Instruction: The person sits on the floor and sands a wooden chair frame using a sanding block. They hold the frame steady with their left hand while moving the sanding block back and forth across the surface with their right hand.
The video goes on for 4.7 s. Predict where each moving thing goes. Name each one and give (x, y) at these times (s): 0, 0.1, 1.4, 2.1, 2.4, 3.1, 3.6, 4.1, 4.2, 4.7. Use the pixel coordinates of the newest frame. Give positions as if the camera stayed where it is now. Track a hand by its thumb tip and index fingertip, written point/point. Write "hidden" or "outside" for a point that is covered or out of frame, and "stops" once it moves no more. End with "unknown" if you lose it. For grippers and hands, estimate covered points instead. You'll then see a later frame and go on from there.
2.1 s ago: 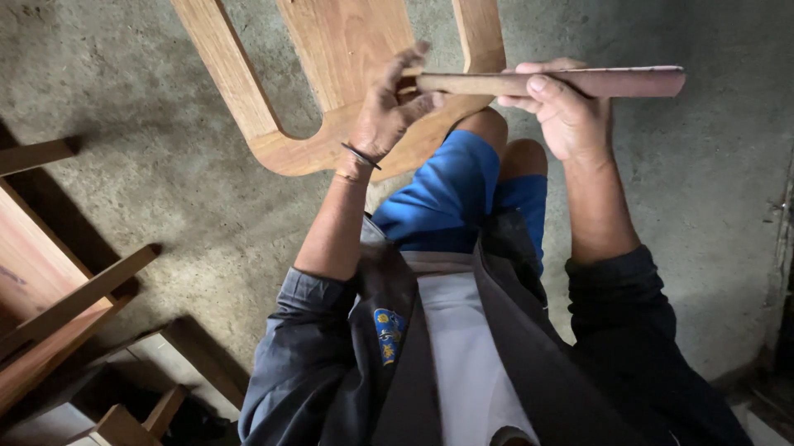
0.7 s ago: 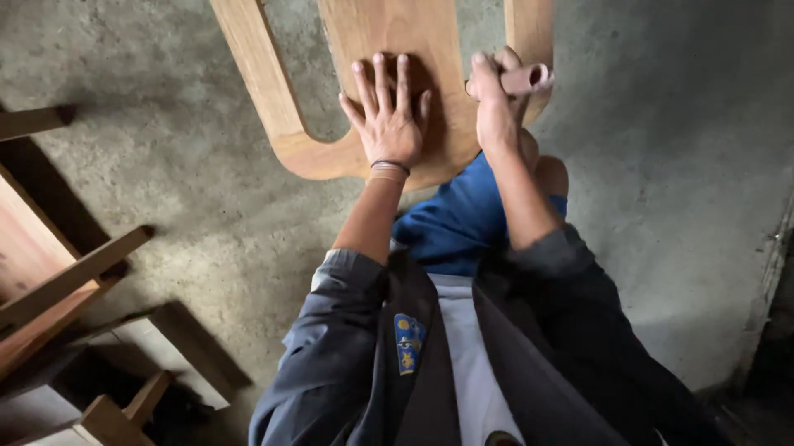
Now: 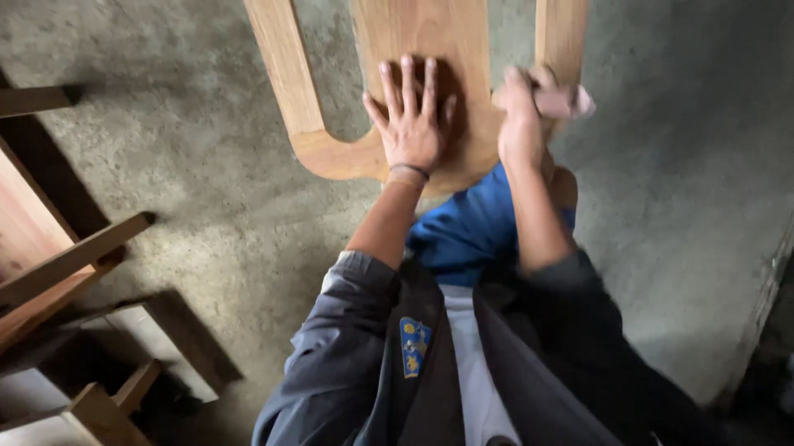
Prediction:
sandpaper-wrapped sanding stick: (541, 100) (543, 106) (542, 87) (553, 87) (552, 115) (682, 92) (681, 96) (661, 96) (651, 96) (566, 86)
left hand: (453, 91)/(432, 56) (454, 94)/(432, 57) (452, 91)/(432, 58) (452, 92)/(432, 57) (451, 92)/(431, 57) (518, 131)/(522, 100) (532, 135)/(528, 99) (523, 132)/(512, 101) (511, 128)/(504, 95) (483, 153)/(461, 69)
right hand: (513, 63)/(538, 95) (518, 75)/(526, 104) (510, 71)/(532, 89) (518, 75)/(530, 93) (530, 91)/(537, 112) (675, 54)/(675, 85) (667, 61)/(671, 94) (632, 67)/(644, 96) (617, 70)/(628, 98) (532, 77)/(545, 99)

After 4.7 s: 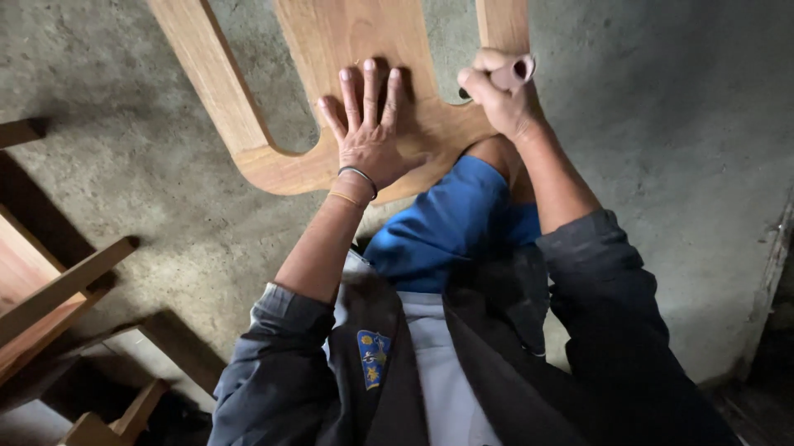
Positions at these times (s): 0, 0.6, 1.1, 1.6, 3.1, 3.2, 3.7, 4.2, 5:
sandpaper-wrapped sanding stick: (499, 79) (500, 97) (525, 94) (489, 95) (477, 119) (481, 107) (477, 103) (469, 90) (477, 91)
left hand: (433, 156)/(395, 71) (425, 174)/(392, 71) (424, 171)/(393, 70) (426, 173)/(393, 69) (421, 177)/(391, 73) stops
right hand: (463, 74)/(480, 96) (454, 92)/(489, 104) (474, 90)/(486, 108) (456, 83)/(475, 106) (439, 100)/(455, 119) (442, 90)/(467, 113) (430, 87)/(451, 113) (431, 77)/(452, 98) (436, 75)/(462, 101)

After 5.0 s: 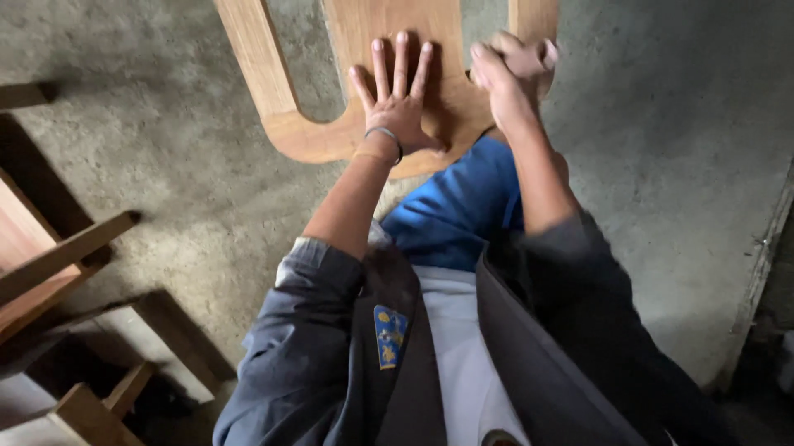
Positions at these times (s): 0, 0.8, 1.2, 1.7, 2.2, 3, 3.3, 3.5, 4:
sandpaper-wrapped sanding stick: (514, 64) (521, 86) (523, 88) (512, 81) (541, 44) (554, 79) (564, 67) (532, 61) (544, 68)
right hand: (476, 46)/(498, 74) (476, 62)/(498, 92) (478, 66)/(497, 98) (472, 66)/(495, 91) (506, 26)/(521, 44) (519, 54)/(541, 78) (505, 58)/(519, 83) (496, 55)/(504, 76) (497, 58)/(528, 69)

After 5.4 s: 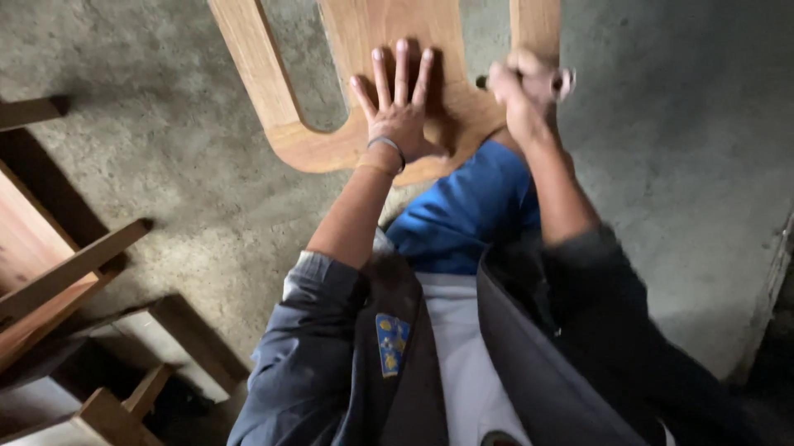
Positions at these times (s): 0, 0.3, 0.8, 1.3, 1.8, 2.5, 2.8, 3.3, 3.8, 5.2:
sandpaper-wrapped sanding stick: (527, 84) (528, 82) (533, 102) (507, 97) (506, 69) (505, 84) (515, 70) (672, 137) (697, 137) (532, 105)
wooden chair back frame: (395, 43) (399, 40) (393, 40) (393, 50) (397, 39) (395, 45) (396, 44) (396, 37) (393, 28) outside
left hand: (452, 156)/(429, 52) (452, 157)/(430, 52) (449, 156)/(429, 55) (448, 154)/(427, 56) (449, 159)/(428, 56) (446, 157)/(428, 56) (452, 162)/(430, 56) (523, 115)/(503, 93) (513, 119)/(496, 96) (446, 130)/(425, 67)
right hand: (501, 64)/(513, 86) (500, 64)/(518, 83) (501, 71)/(513, 90) (480, 73)/(488, 93) (473, 54)/(490, 72) (475, 55)/(491, 72) (483, 58)/(494, 72) (658, 102)/(663, 125) (682, 105)/(684, 128) (497, 84)/(515, 103)

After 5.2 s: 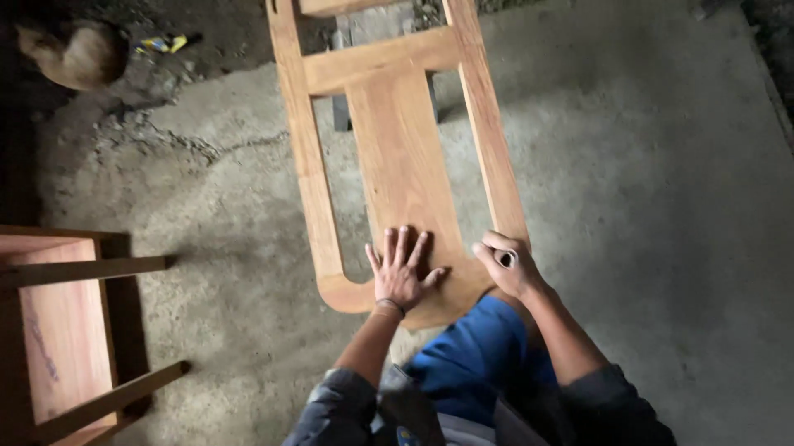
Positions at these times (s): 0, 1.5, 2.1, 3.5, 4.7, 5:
sandpaper-wrapped sanding stick: (502, 258) (473, 253) (501, 250) (509, 242) (524, 257) (498, 248)
wooden chair back frame: (399, 173) (397, 173) (401, 209) (413, 222) (414, 231) (416, 231)
left hand: (443, 275)/(427, 234) (343, 263)/(299, 231) (397, 245)/(357, 235) (431, 248)/(402, 227) stops
right hand: (475, 244)/(491, 256) (454, 247)/(464, 256) (477, 236)/(490, 257) (485, 235)/(490, 249) (519, 251)/(509, 258) (483, 237)/(494, 249)

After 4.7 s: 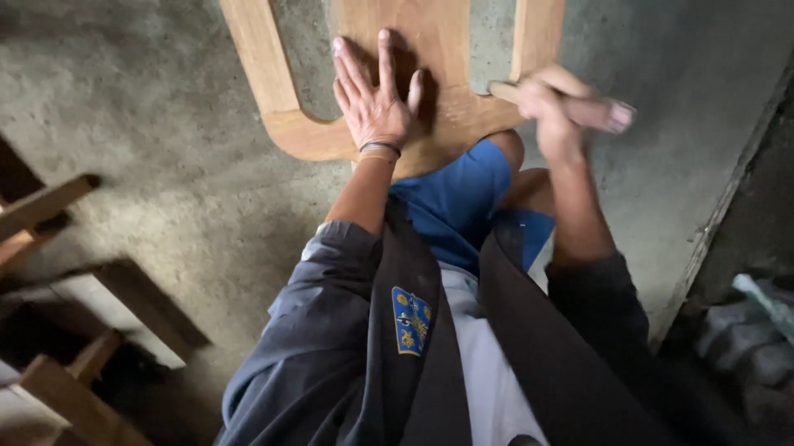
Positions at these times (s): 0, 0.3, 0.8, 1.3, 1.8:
sandpaper-wrapped sanding stick: (561, 105) (526, 84) (569, 97) (531, 98) (532, 93)
right hand: (559, 98)/(536, 102) (507, 64)/(518, 84) (532, 75)/(544, 89) (515, 76)/(517, 96) (515, 71)/(524, 94)

